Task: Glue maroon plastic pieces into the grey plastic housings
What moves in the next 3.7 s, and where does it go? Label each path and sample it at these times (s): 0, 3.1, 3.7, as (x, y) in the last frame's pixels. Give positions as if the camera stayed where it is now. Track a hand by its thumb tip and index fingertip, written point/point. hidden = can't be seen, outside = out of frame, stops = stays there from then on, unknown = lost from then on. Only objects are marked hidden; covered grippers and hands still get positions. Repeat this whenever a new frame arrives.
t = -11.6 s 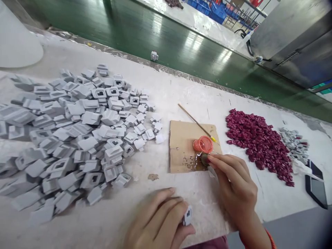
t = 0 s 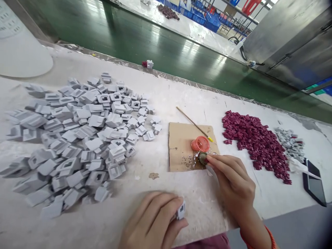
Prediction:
grey plastic housing: (181, 210) (164, 55) (164, 55)
maroon plastic piece: (206, 160) (169, 59) (169, 59)
maroon plastic piece: hidden (237, 192) (223, 170)
right hand: (214, 163)/(207, 159) (238, 194)/(235, 182) (225, 174)/(226, 165)

